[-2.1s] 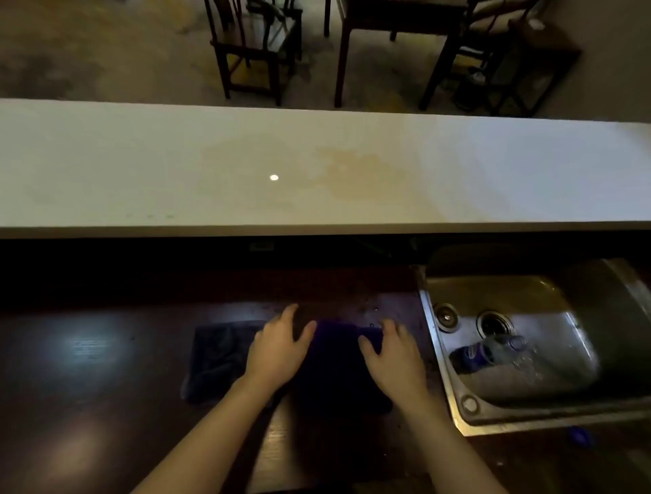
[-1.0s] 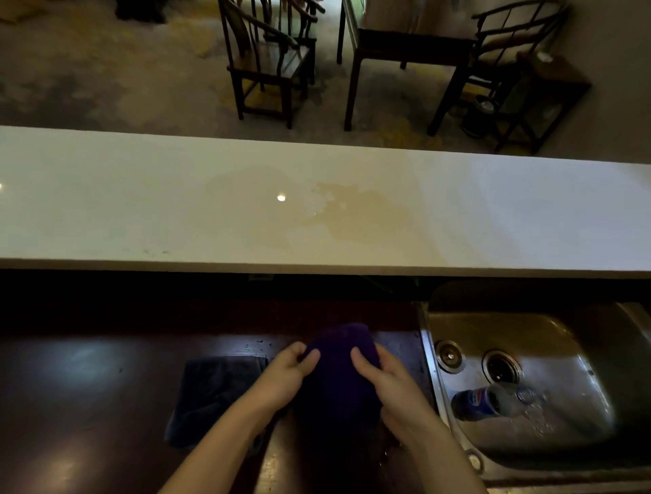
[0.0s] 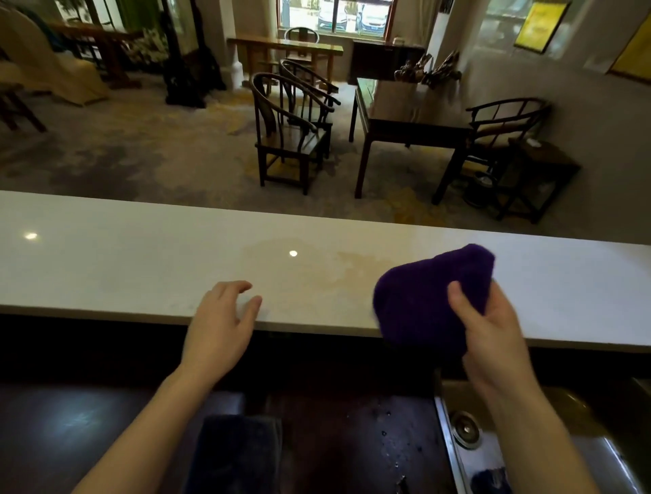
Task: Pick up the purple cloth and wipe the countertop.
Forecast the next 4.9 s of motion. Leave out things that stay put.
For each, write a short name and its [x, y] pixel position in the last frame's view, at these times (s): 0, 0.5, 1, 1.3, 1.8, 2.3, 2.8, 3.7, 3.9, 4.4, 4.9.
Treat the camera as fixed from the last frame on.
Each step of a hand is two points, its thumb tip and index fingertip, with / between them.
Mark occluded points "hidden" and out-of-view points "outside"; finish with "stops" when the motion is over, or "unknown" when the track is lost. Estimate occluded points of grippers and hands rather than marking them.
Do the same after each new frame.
purple cloth: [432, 303] [434, 295] [301, 282] [263, 285] [352, 278] [391, 265] [311, 237] [276, 287] [322, 290] [389, 262] [304, 244]
left hand: [256, 300]/[250, 287] [216, 314]/[208, 303] stops
right hand: [450, 283]/[449, 263] [408, 307]/[408, 296] [273, 297]/[279, 281] [252, 320]/[241, 292] [343, 301]/[342, 279] [374, 268]/[380, 255] [287, 244]/[291, 232] [273, 321]/[265, 296] [322, 322]/[315, 295] [372, 268]/[372, 255] [277, 256]/[279, 242]

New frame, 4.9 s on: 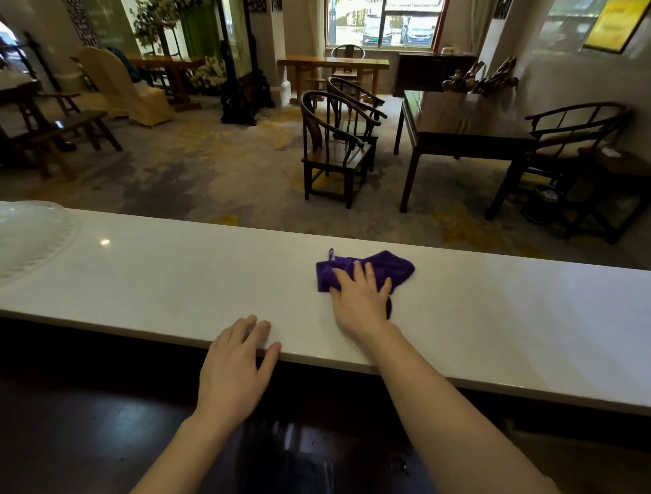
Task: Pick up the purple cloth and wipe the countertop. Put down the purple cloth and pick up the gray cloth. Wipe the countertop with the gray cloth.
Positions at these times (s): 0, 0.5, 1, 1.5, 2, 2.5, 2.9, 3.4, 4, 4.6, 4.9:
purple cloth: [365, 275] [323, 312] [415, 326] [470, 421] outside outside outside stops
gray cloth: [288, 475] [288, 475] [288, 475] [288, 475] [288, 475] [288, 475] outside outside [330, 421] [547, 318] [484, 351]
left hand: [274, 345]/[264, 330] [274, 345]/[263, 328] [271, 348]/[263, 329] [400, 400]/[386, 367] outside/[407, 492] outside/[353, 472] [274, 488]/[240, 463] [272, 466]/[265, 466] [313, 373]/[303, 354] [275, 351]/[264, 331] [275, 350]/[265, 331]
right hand: [333, 285]/[335, 269] [310, 346]/[298, 317] [395, 343]/[391, 317] [479, 366]/[457, 347] [444, 485]/[430, 472] [410, 491]/[434, 457] [299, 489]/[327, 442] [305, 462]/[308, 469] [350, 397]/[343, 374] [530, 323]/[524, 304] [448, 362]/[457, 322]

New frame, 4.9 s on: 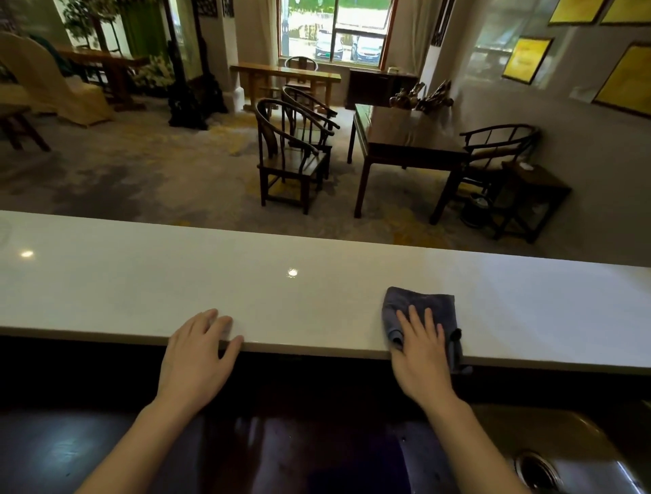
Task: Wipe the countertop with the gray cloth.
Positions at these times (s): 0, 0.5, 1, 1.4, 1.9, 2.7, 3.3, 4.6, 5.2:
gray cloth: [421, 325] [271, 317] [319, 313] [418, 302] [347, 272] [294, 259] [411, 283] [323, 311] [398, 304]
right hand: [394, 339]/[401, 305] [253, 353]/[244, 309] [324, 347]/[305, 310] [410, 321]/[407, 293] [324, 288]/[327, 264] [282, 278]/[281, 255] [393, 303]/[400, 277] [328, 360]/[311, 314] [378, 328]/[383, 296]

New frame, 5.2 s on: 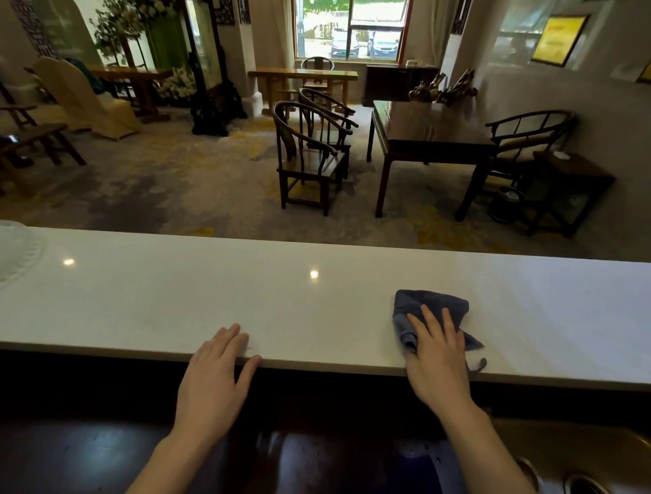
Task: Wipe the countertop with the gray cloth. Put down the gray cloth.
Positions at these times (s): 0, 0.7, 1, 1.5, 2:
gray cloth: [432, 321] [305, 313] [327, 335] [324, 386] [282, 493]
left hand: [255, 360]/[245, 338] [257, 358]/[246, 336] [286, 320]/[272, 294] [286, 347]/[287, 356] [254, 455]/[249, 469]
right hand: [409, 343]/[412, 308] [302, 328]/[294, 306] [341, 303]/[322, 299] [348, 355]/[340, 343] [304, 481]/[304, 464]

